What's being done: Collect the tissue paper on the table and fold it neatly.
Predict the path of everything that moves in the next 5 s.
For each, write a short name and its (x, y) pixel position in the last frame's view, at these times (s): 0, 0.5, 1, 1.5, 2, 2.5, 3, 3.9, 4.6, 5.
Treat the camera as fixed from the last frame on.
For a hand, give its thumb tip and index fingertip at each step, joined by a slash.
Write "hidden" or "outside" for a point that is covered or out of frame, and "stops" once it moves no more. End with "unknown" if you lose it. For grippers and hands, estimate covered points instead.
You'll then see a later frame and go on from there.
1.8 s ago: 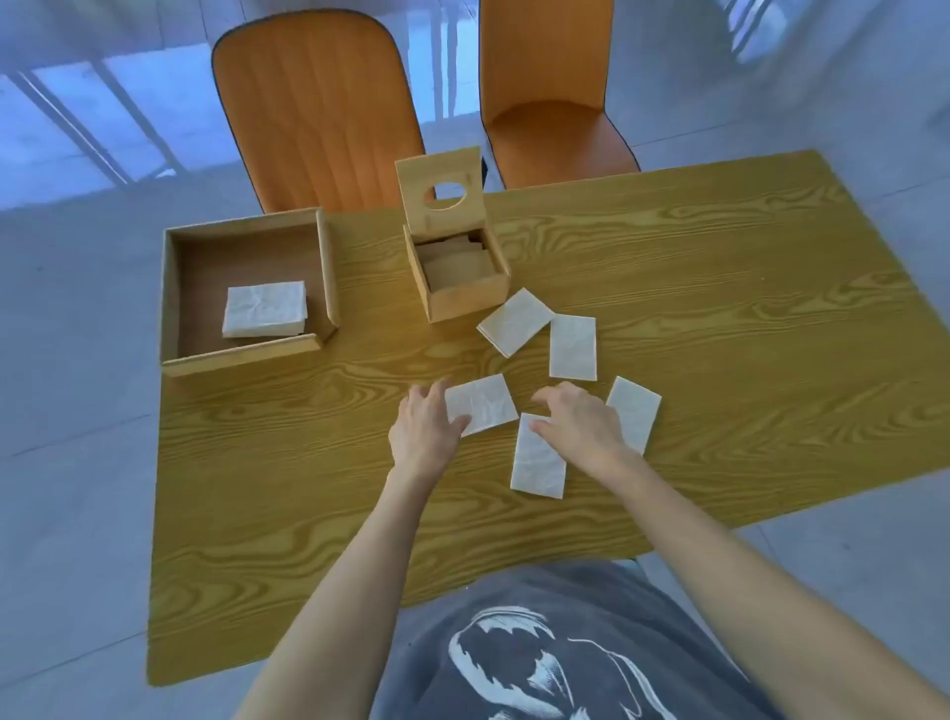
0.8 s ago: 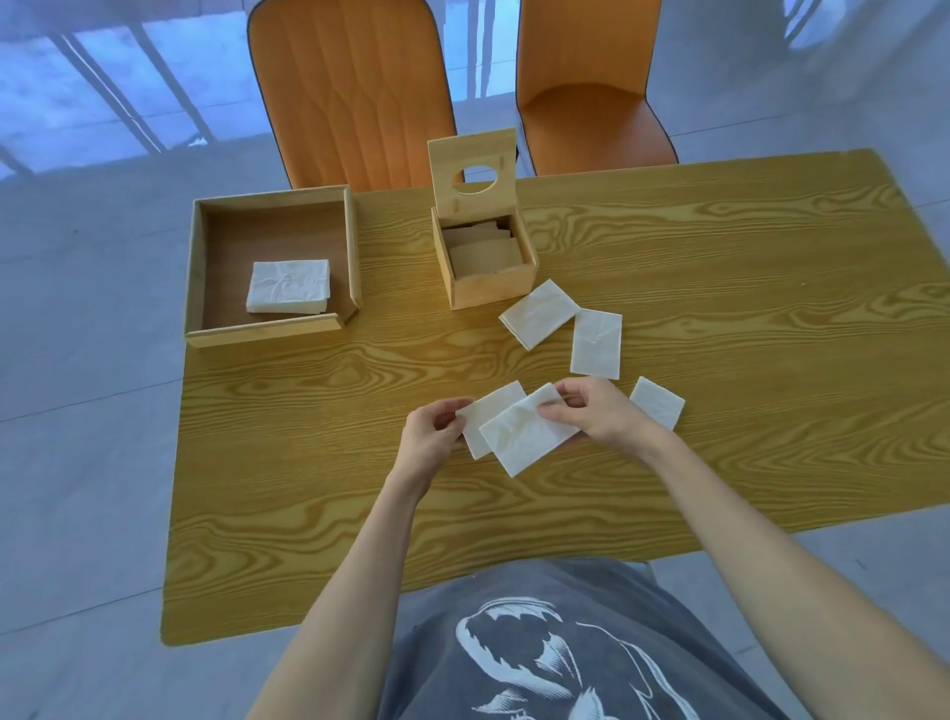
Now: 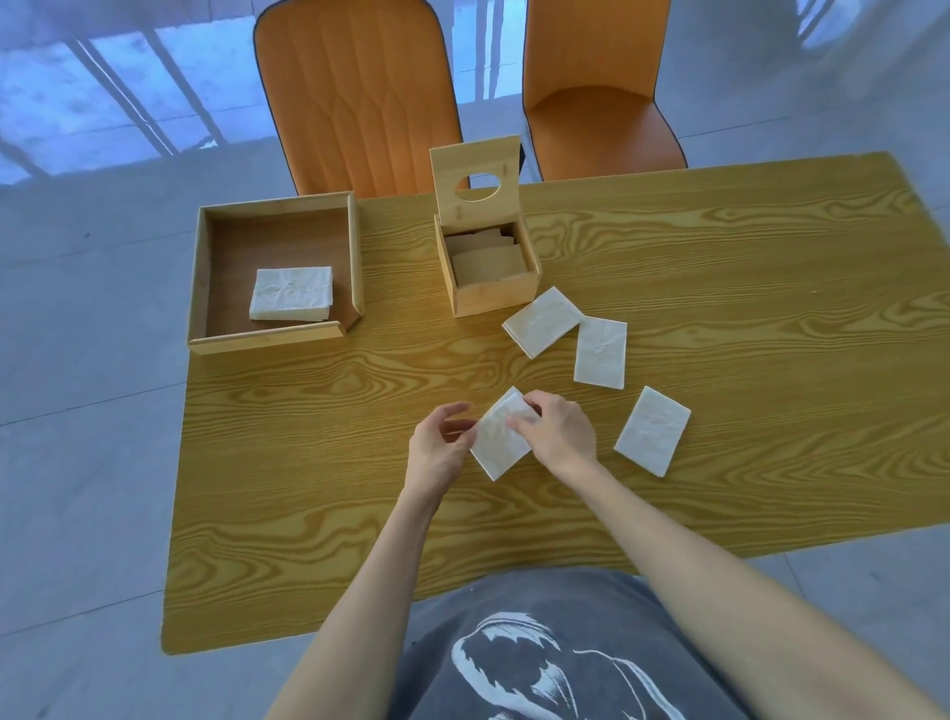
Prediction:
white folded tissue: (500, 432) (524, 434) (527, 433) (510, 443) hidden hidden hidden hidden hidden hidden
white folded tissue: (503, 434) (525, 434) (529, 434) (511, 443) hidden hidden hidden hidden hidden hidden
white folded tissue: (653, 430) (646, 438) (649, 446) (562, 420) (536, 426) (544, 419) (552, 415) (537, 425) hidden hidden
white folded tissue: (601, 352) (601, 352) (601, 352) (601, 352) (601, 352) (601, 352) (591, 366) (606, 370) (514, 433) (517, 433)
left hand: (474, 429)/(469, 408) (490, 424)/(495, 401) (500, 428)/(501, 400) (493, 436)/(487, 399) (492, 429)/(483, 404) (508, 443)/(483, 414) (506, 433)/(489, 411) (485, 434)/(477, 417) (474, 423)/(475, 419) (492, 433)/(479, 419)
right hand: (509, 413)/(523, 399) (634, 406)/(648, 379) (637, 424)/(654, 406) (560, 400)/(565, 379) (531, 418)/(548, 409) (545, 380)/(564, 361) (597, 350)/(616, 322) (633, 356)/(626, 367) (541, 414)/(539, 418) (535, 391)/(549, 373)

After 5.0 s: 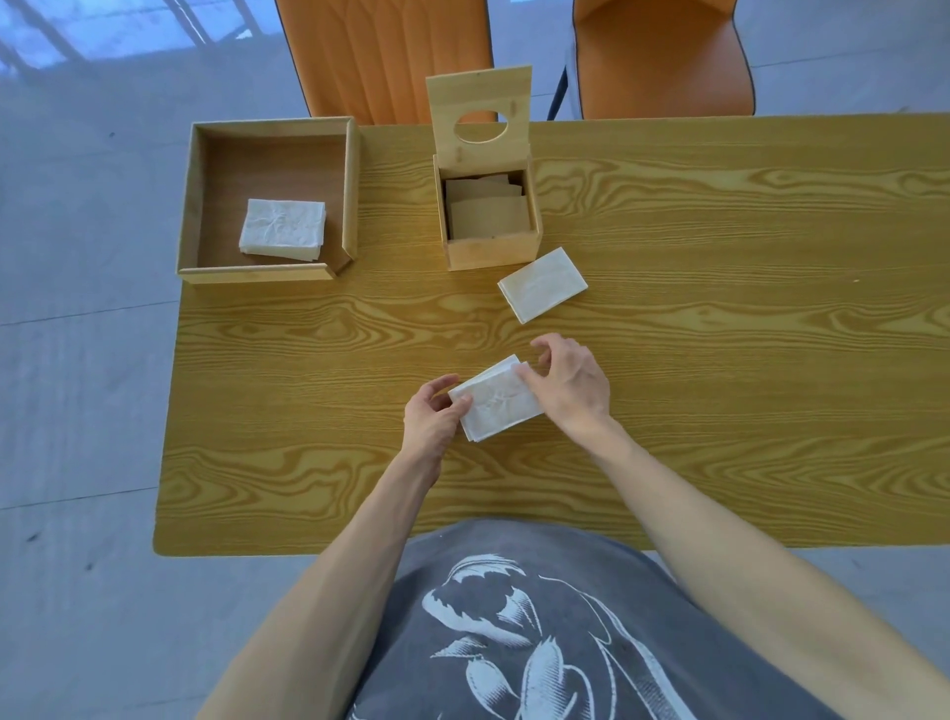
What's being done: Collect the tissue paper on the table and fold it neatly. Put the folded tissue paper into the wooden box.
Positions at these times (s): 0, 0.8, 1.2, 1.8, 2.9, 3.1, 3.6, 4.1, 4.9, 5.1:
white folded tissue: (542, 285) (545, 297) (588, 321) (500, 399) (504, 401) (508, 392) (508, 390) (501, 262) (489, 205) (488, 205)
left hand: (469, 397)/(459, 381) (463, 391)/(458, 380) (457, 388)/(461, 380) (450, 387)/(457, 382) (472, 414)/(484, 392) (472, 409)/(482, 379) (471, 402)/(480, 383) (465, 248)/(462, 241) (447, 183)/(442, 194) (448, 181)/(442, 187)
right hand: (518, 361)/(538, 342) (567, 299)/(589, 291) (609, 334)/(598, 340) (523, 400)/(520, 401) (532, 410)/(528, 390) (531, 412)/(529, 377) (533, 399)/(528, 380) (530, 259)/(537, 239) (511, 174)/(516, 182) (510, 177)/(519, 174)

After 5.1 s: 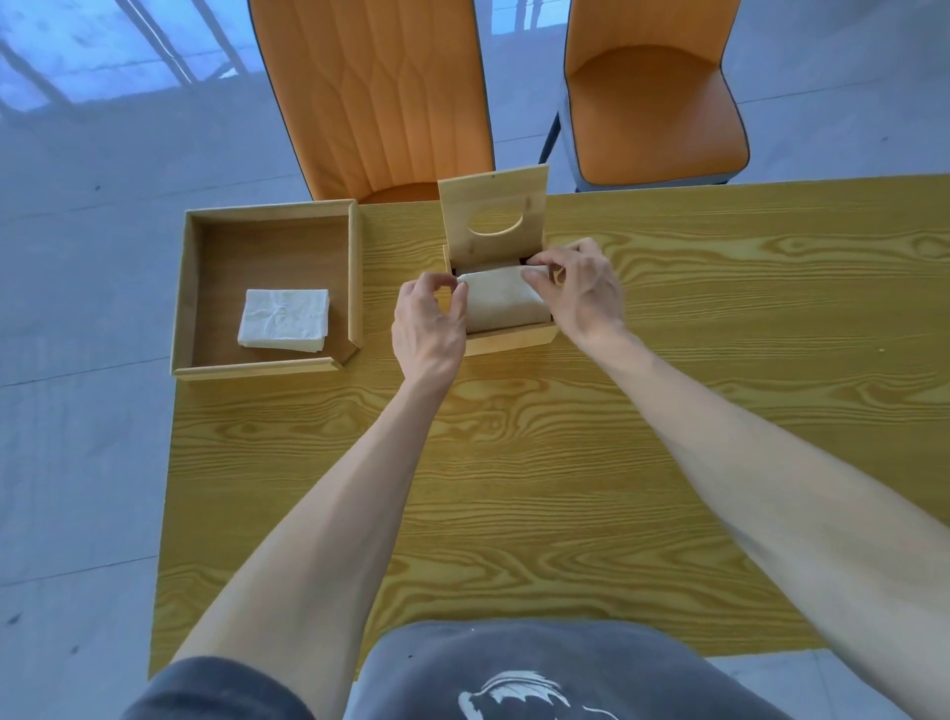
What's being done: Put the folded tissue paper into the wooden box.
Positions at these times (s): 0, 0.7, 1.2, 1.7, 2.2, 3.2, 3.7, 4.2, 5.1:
stack of white tissues: (283, 319) (283, 319) (283, 319) (283, 319) (282, 323) (283, 329) (291, 320) (372, 332) (506, 286)
left hand: (462, 278)/(455, 280) (421, 316)/(423, 312) (271, 346)/(273, 341) (234, 310)/(213, 292) (260, 326)/(246, 318) (248, 347)/(253, 324) (247, 331)/(254, 317) (337, 339)/(337, 330) (468, 268)/(456, 270)
right hand: (526, 269)/(534, 263) (522, 281)/(523, 274) (345, 330)/(357, 325) (306, 308)/(327, 308) (311, 316)/(309, 321) (300, 326)/(292, 309) (313, 318)/(309, 304) (392, 332)/(398, 302) (551, 259)/(553, 259)

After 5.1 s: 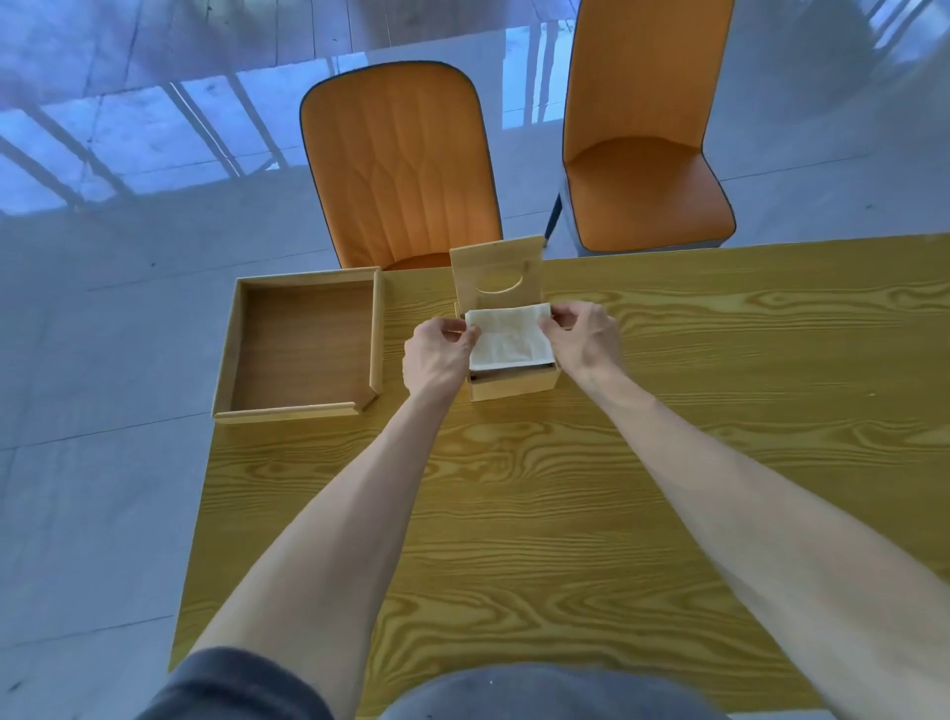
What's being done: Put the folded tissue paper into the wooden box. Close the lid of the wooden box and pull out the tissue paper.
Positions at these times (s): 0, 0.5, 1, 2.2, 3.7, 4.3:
wooden box lid with oval hole: (499, 275) (499, 275) (499, 275) (504, 316) (497, 340) (497, 340)
left hand: (475, 321)/(465, 323) (471, 330)/(452, 322) (438, 268)/(444, 305) (479, 327)/(453, 330) (491, 367)/(459, 345) (491, 367)/(459, 346)
right hand: (547, 312)/(550, 313) (536, 318)/(551, 310) (569, 252)/(562, 283) (542, 320)/(547, 322) (490, 335)/(507, 324) (497, 331)/(505, 329)

